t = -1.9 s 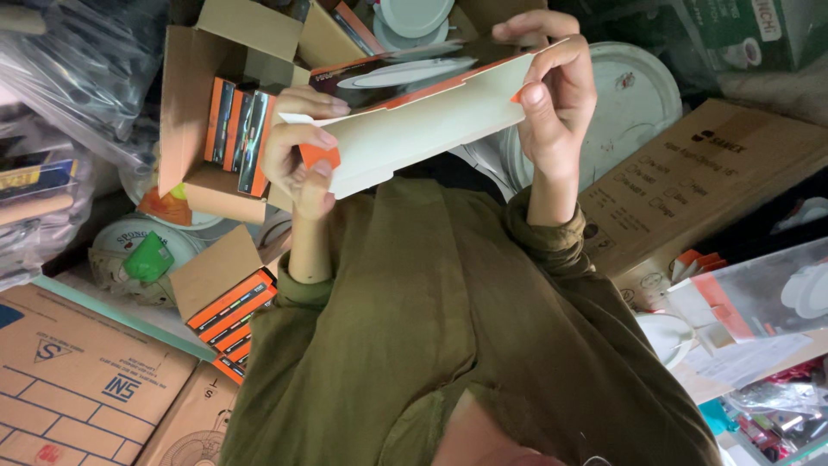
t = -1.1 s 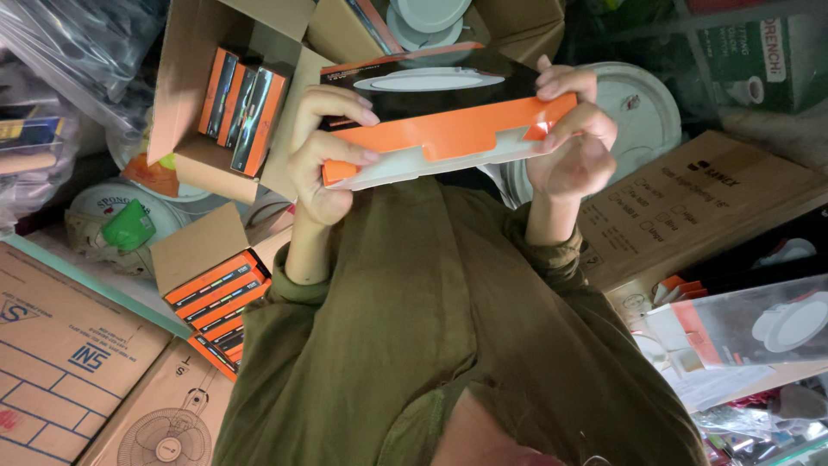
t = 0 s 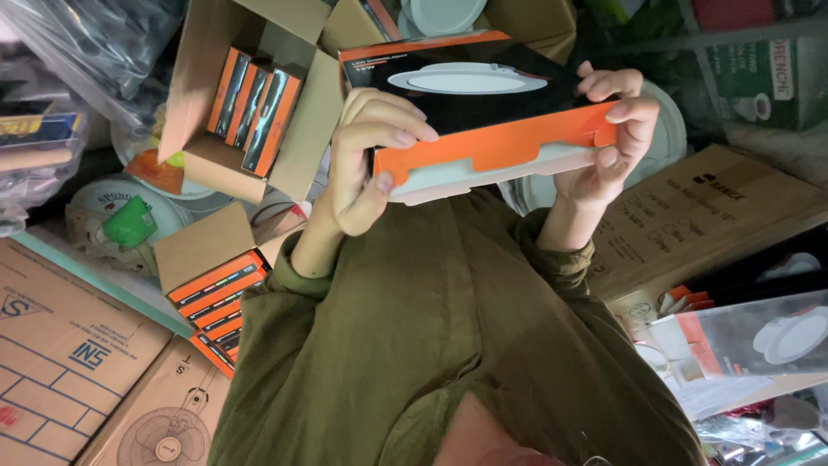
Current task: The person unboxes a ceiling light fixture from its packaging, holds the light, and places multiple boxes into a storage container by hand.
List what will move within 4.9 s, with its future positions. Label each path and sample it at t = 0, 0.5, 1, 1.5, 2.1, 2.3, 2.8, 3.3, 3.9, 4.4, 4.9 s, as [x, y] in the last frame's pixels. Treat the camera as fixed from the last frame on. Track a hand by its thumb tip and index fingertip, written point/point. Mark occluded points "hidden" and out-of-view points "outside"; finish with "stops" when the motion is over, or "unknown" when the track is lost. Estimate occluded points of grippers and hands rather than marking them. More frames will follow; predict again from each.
black and orange LED downlight box: [476, 110] [474, 104] [466, 91] [471, 114] [439, 147] [431, 158] [406, 154] [380, 155] [405, 127] [404, 124] [436, 126]
left hand: [396, 170]/[400, 138] [391, 160]/[388, 127] [367, 141]/[367, 101] [427, 219]/[394, 174] [421, 203]/[396, 151] [416, 214]/[383, 154] [394, 229]/[367, 172] [354, 230]/[354, 175] [292, 219]/[302, 190] [298, 214]/[310, 181] [378, 151]/[379, 129]
right hand: [601, 152]/[612, 115] [589, 162]/[603, 109] [569, 158]/[578, 123] [594, 114]/[607, 97] [505, 164]/[512, 134] [510, 153]/[513, 140] [489, 129]/[508, 103] [451, 174]/[467, 97] [537, 139]/[565, 64] [504, 143]/[523, 105] [537, 119]/[559, 106]

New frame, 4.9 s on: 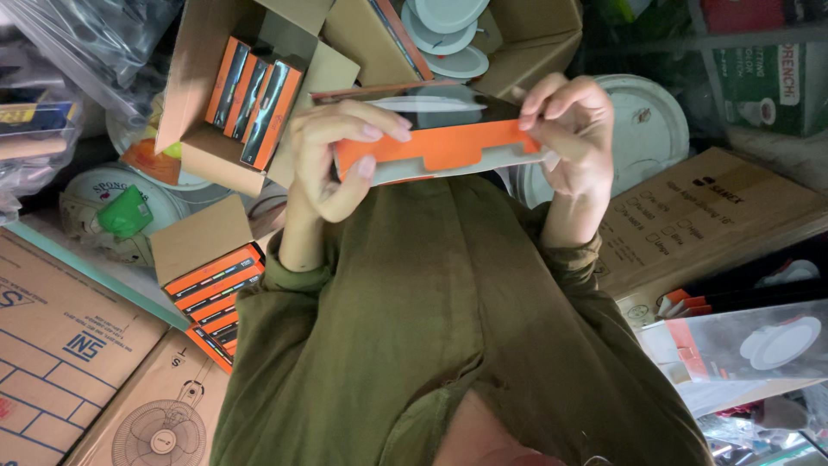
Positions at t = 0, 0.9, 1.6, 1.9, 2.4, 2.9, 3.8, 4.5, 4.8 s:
black and orange LED downlight box: [430, 129] [442, 141] [501, 148] [494, 148] [488, 153] [493, 146] [504, 139] [492, 128] [483, 132]
left hand: [370, 153]/[372, 130] [331, 149]/[320, 117] [407, 205]/[418, 149] [381, 184]/[389, 174] [393, 175]/[365, 179] [399, 201]/[390, 193] [426, 187]/[424, 122] [399, 171]/[392, 106] [414, 245]/[394, 155]
right hand: [530, 126]/[552, 113] [524, 163]/[568, 101] [570, 161]/[627, 92] [565, 170]/[643, 91] [542, 168]/[556, 140] [536, 154]/[584, 123] [556, 161]/[588, 166] [548, 170]/[599, 156] [624, 173]/[652, 131]

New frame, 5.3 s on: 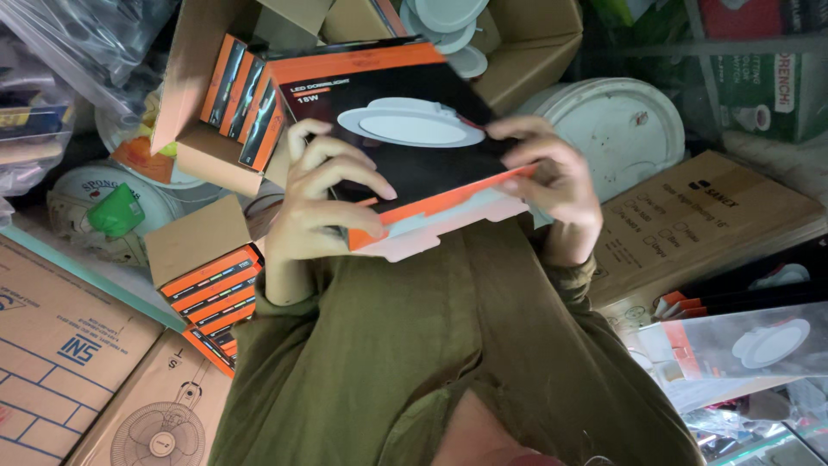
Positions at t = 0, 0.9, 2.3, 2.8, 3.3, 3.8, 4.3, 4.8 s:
black and orange LED downlight box: [408, 142] [327, 173] [328, 177] [327, 156] [344, 151] [361, 133] [374, 131] [389, 127]
left hand: [388, 231]/[375, 226] [298, 232]/[260, 208] [359, 242]/[333, 220] [347, 244]/[305, 221] [334, 238]/[287, 224] [325, 205]/[282, 195] [354, 238]/[310, 193] [337, 144]/[290, 78]
right hand: [502, 184]/[510, 163] [415, 200]/[389, 166] [416, 216]/[381, 161] [433, 178]/[415, 138] [447, 199]/[427, 115] [452, 173]/[467, 134] [465, 188]/[473, 129] [495, 192]/[490, 160]

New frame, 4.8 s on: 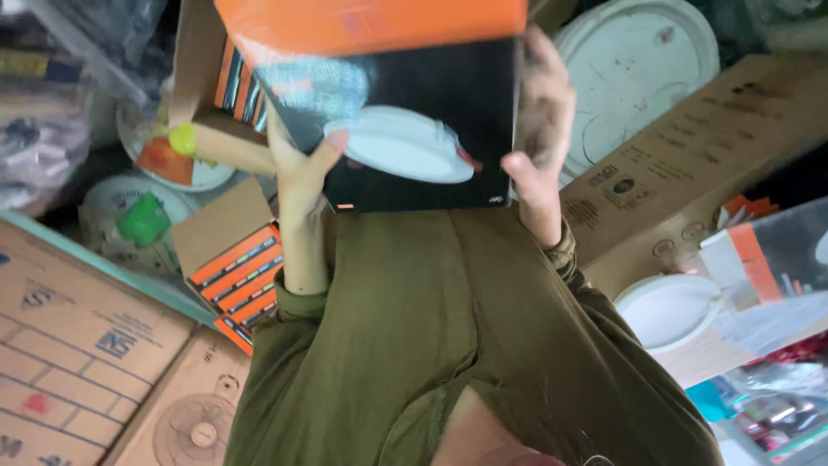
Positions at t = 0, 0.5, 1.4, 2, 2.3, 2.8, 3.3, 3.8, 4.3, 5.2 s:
black and orange LED downlight box: [395, 110] [497, 181] [579, 327] [561, 339] [569, 320] [567, 303] [570, 298] [543, 282] [532, 277] [526, 273]
round white LED downlight: [666, 312] [666, 312] [666, 312] [666, 312] [666, 312] [714, 343] [819, 401] outside [707, 442] [680, 397]
left hand: [346, 136]/[296, 78] [400, 189]/[421, 150] [508, 317]/[504, 302] [510, 320]/[506, 301] [518, 314]/[509, 290] [512, 310]/[499, 288] [529, 317]/[515, 294] [519, 294]/[503, 281] [522, 293]/[513, 282] [522, 296]/[511, 284]
right hand: [511, 162]/[502, 130] [537, 216]/[551, 205] [666, 379]/[622, 308] [629, 416]/[599, 362] [664, 359]/[650, 330] [681, 327]/[687, 330] [774, 399]/[821, 409] [674, 395]/[706, 378] [657, 371]/[667, 366] [610, 339]/[623, 343]

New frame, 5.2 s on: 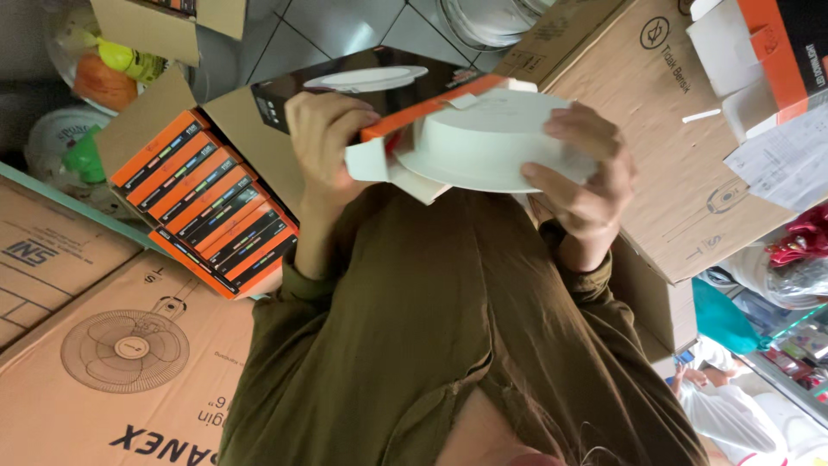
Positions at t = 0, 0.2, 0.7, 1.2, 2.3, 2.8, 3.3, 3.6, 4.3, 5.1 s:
black and orange LED downlight box: [388, 104] [416, 128] [458, 167] [544, 175] [568, 153] [595, 157] [577, 150] stops
round white LED downlight: [495, 145] [439, 158] [459, 211] [542, 212] [588, 175] [610, 189] [580, 197] [578, 193] [573, 184] [575, 182]
white instruction sheet: [783, 162] [783, 162] [783, 162] [783, 162] [764, 128] outside [683, 273] [674, 263] [616, 229] [570, 212]
left hand: [397, 139]/[368, 117] [405, 149]/[382, 123] [371, 182]/[369, 157] [426, 176]/[421, 149] [472, 153]/[479, 119] [514, 157]/[503, 136] [506, 161]/[495, 143] [511, 162]/[495, 141] [504, 149]/[493, 130] [499, 150]/[491, 128]
right hand: [517, 174]/[522, 166] [469, 190]/[462, 170] [533, 304]/[541, 244] [594, 327]/[582, 310] [711, 152]/[743, 146] [760, 239]/outside [712, 301]/[763, 253] [706, 287]/[728, 249] [673, 259]/[678, 248] [640, 232]/[638, 221]

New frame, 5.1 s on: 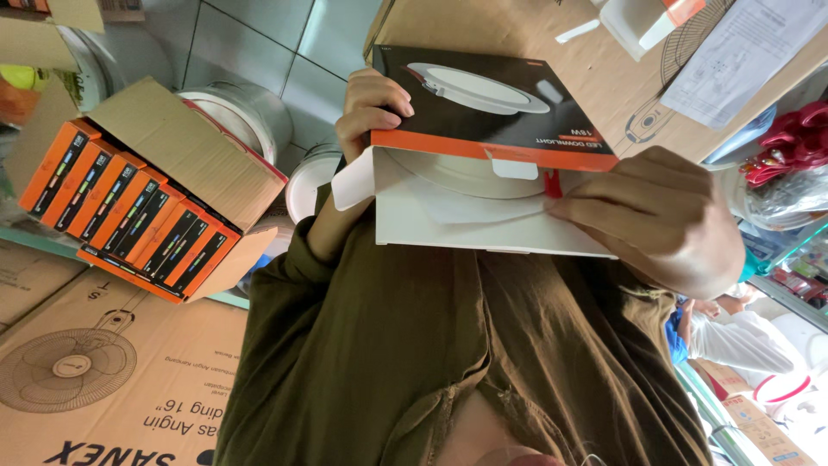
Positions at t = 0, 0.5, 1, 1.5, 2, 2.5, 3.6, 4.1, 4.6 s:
black and orange LED downlight box: [485, 129] [496, 124] [502, 128] [500, 122] [490, 115] [496, 112] [506, 114] [504, 96] [531, 69]
round white LED downlight: [466, 176] [478, 148] [481, 138] [477, 152] hidden hidden hidden hidden hidden
left hand: [402, 143]/[389, 119] [406, 155]/[385, 111] [414, 176]/[398, 141] [391, 185]/[395, 128] [374, 160]/[351, 99] [380, 148]/[377, 117] [406, 181]/[399, 147] [429, 134]/[412, 111] [460, 122]/[442, 109]
right hand: [563, 212]/[555, 201] [702, 168]/[654, 154] [619, 149]/[636, 132] [659, 230]/[613, 161] [622, 154]/[605, 122] [627, 135]/[610, 113] [655, 188]/[674, 144] [651, 118]/[647, 106] [680, 65]/[683, 45]

